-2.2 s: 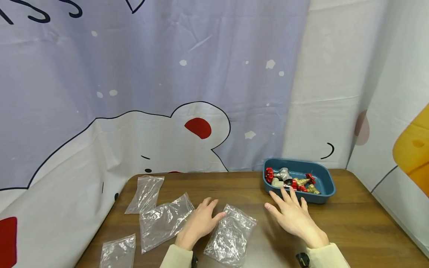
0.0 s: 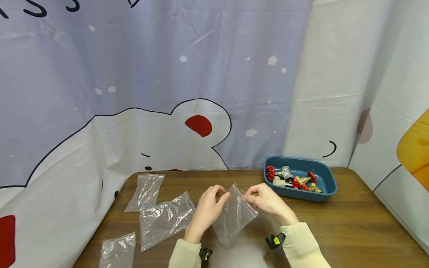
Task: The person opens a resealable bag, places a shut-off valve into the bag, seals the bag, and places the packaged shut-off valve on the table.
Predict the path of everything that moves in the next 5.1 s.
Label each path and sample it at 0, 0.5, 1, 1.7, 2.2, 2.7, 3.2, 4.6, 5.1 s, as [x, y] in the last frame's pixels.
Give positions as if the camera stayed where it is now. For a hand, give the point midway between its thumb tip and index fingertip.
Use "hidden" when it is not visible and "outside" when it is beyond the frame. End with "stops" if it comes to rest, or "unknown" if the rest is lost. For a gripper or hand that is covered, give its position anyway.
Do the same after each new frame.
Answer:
clear resealable plastic bag: [233, 215] [232, 204] [232, 203] [232, 206] [235, 207] [232, 210] stops
left hand: [227, 192] [231, 189] [235, 190] [233, 197] [230, 202] [231, 194] [223, 191] [223, 200] [221, 198]
right hand: [243, 199] [239, 191] [239, 189] [246, 189] [249, 190] [245, 193] [245, 194] [252, 182] [271, 178]

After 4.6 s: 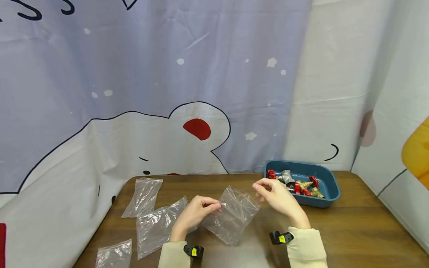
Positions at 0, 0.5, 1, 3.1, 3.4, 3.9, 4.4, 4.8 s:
brass shut-off valve with red handwheel: [308, 184] [308, 184] [308, 184] hidden [307, 180] [304, 167] [287, 160] [266, 171]
right hand: [252, 187] [271, 182] [298, 167] unknown

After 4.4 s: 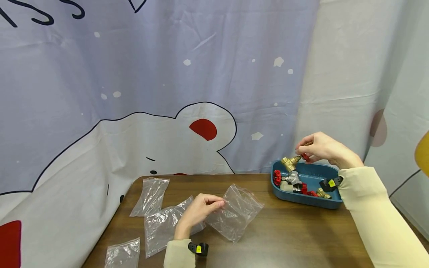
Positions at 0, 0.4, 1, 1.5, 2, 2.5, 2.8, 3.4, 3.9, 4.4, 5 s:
clear resealable plastic bag: [235, 213] [237, 214] [238, 213] [238, 213] [239, 218] [241, 222] [241, 220] [242, 221] [240, 221] [237, 221] [243, 213]
brass shut-off valve with red handwheel: [295, 161] [274, 172] [254, 187] [247, 195] [243, 199] [242, 202] [241, 205] [245, 212] [240, 210] [237, 211] [243, 221]
left hand: [225, 202] [227, 203] [228, 202] [231, 202] [232, 200] [239, 203] [240, 201] [242, 202] [238, 200] [235, 201] [233, 198]
right hand: [293, 152] [274, 162] [254, 178] [246, 187] [243, 187] [240, 191] [240, 192] [238, 192] [246, 197] [250, 203] [254, 202]

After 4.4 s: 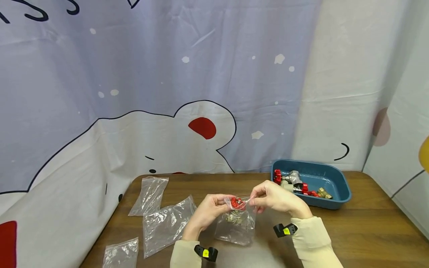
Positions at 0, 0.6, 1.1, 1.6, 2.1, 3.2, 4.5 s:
clear resealable plastic bag: [237, 221] [242, 213] [242, 212] [244, 216] stops
brass shut-off valve with red handwheel: [236, 211] [242, 221] stops
right hand: [249, 204] [254, 202] [253, 197] [255, 197] [256, 197] [229, 197] [232, 199]

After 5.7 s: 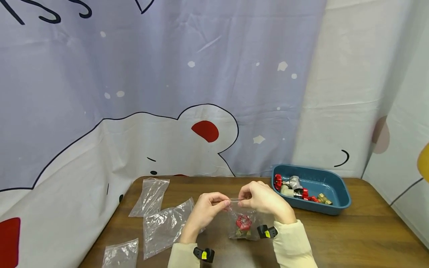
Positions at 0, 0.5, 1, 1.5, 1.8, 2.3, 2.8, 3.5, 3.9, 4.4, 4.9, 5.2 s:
right hand: [238, 202] [241, 204] [243, 203] [244, 203] [247, 202] [248, 203] [251, 202] [254, 202] [255, 203] [258, 202] [258, 202] [261, 201]

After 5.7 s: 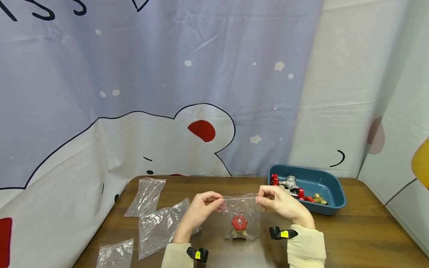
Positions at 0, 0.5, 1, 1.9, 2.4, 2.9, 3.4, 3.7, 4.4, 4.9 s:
clear resealable plastic bag: [241, 217] [241, 217] [241, 218] [245, 191] [246, 189] stops
brass shut-off valve with red handwheel: [239, 226] [241, 226] [241, 226] [245, 200] [245, 196] [247, 196] stops
left hand: [223, 199] [235, 212] [236, 213] [240, 188] [241, 185] [241, 183] [238, 183] [236, 183] [209, 193] [179, 201]
right hand: [258, 201] [255, 199] [246, 215] [247, 191] [250, 187] [253, 186] [256, 186] [251, 188] [235, 195] [218, 204]

